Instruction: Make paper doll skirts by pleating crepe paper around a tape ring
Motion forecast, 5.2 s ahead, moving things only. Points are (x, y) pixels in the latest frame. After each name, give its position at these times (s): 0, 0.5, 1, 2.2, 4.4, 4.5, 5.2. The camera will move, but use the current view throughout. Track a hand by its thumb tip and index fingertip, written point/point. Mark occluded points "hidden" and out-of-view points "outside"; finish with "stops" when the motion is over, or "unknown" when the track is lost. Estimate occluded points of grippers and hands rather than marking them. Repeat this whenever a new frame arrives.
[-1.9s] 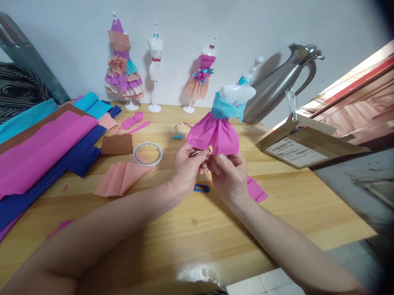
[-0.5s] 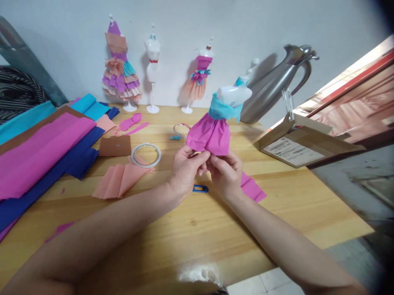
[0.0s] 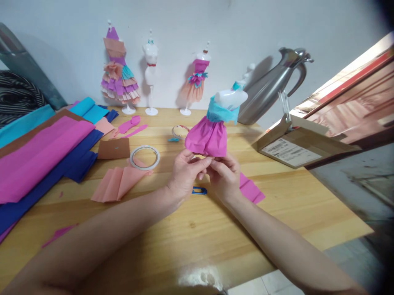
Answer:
mini mannequin with blue top and magenta skirt: (215, 124) (216, 124) (213, 119) (215, 123) (203, 122) stops
small strip of tape: (199, 157) (200, 157) hidden hidden (184, 155) (181, 158) hidden
left hand: (215, 158)/(208, 155) (208, 160)/(202, 164) (210, 152)/(201, 159) (208, 147)/(200, 159) (177, 143)/(182, 148) (173, 142)/(181, 149) (174, 181)/(172, 178)
right hand: (209, 162)/(209, 160) (208, 165)/(209, 164) (221, 158)/(218, 159) (209, 127)/(208, 116) (190, 155)/(192, 157) (198, 151)/(200, 158) (194, 177)/(214, 185)

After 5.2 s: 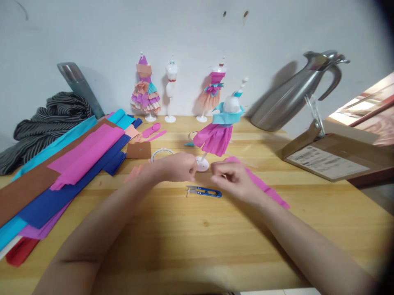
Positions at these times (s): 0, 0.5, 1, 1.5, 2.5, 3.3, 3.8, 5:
blue thread snips: (204, 192) (203, 187) (201, 181) (201, 180) (207, 191) stops
small strip of tape: hidden hidden (193, 173) (193, 175) (216, 172) hidden hidden hidden
left hand: (190, 179)/(189, 174) (196, 191)/(188, 192) (186, 173)/(186, 170) (186, 172)/(185, 177) (209, 177)/(202, 181) (208, 148)/(204, 152) stops
right hand: (209, 176)/(228, 185) (206, 190)/(202, 187) (199, 181)/(208, 185) (202, 182)/(210, 184) (223, 170)/(226, 180) (220, 145)/(221, 154) (214, 145)/(214, 154) (213, 143)/(214, 152)

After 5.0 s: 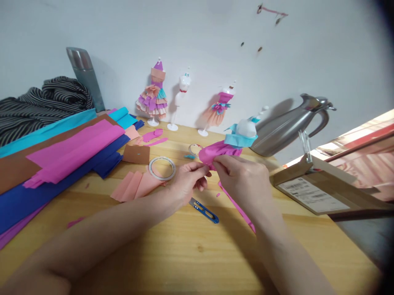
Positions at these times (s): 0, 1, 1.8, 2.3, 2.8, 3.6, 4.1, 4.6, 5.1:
left hand: (214, 166)/(211, 172) (212, 166)/(208, 172) (212, 166)/(208, 172) (213, 167)/(208, 173) (213, 166)/(209, 170) (213, 166)/(209, 175) (214, 165)/(207, 174) (214, 168)/(207, 176) (216, 170)/(205, 180)
right hand: (221, 162)/(219, 170) (221, 177)/(216, 184) (216, 172)/(223, 185) (221, 181)/(208, 183) (220, 174)/(208, 175) (205, 187)/(205, 185) (212, 171)/(213, 177) (211, 164)/(210, 178) (212, 163)/(211, 179)

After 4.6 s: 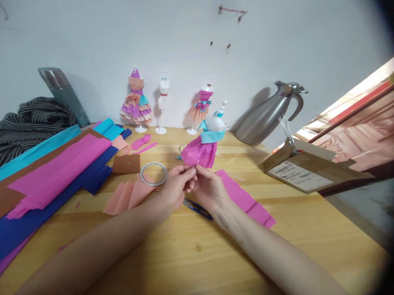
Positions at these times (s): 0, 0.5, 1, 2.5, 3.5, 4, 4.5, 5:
left hand: (198, 168)/(194, 176) (200, 170)/(193, 181) (193, 158)/(185, 169) (197, 165)/(189, 169) (195, 166)/(190, 174) (196, 166)/(192, 175) (196, 164)/(192, 170) (197, 166)/(194, 173)

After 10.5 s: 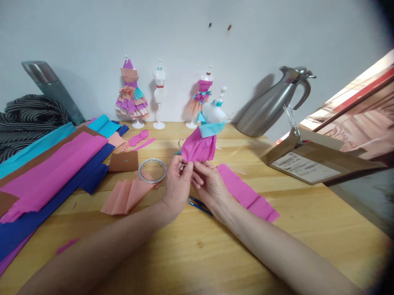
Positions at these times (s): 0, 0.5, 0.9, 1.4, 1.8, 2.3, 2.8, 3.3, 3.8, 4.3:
mini mannequin with blue top and magenta skirt: (206, 136) (205, 137) (205, 136) (205, 137) (205, 137) (206, 137) (205, 136) (204, 137) (203, 135) (195, 130)
right hand: (194, 162)/(201, 168) (193, 162)/(202, 167) (195, 164)/(205, 169) (193, 162)/(200, 167) (195, 164)/(204, 170) (195, 162)/(200, 168) (197, 159)/(196, 176) (198, 160)/(198, 176) (193, 166)/(195, 163) (185, 159)/(184, 163)

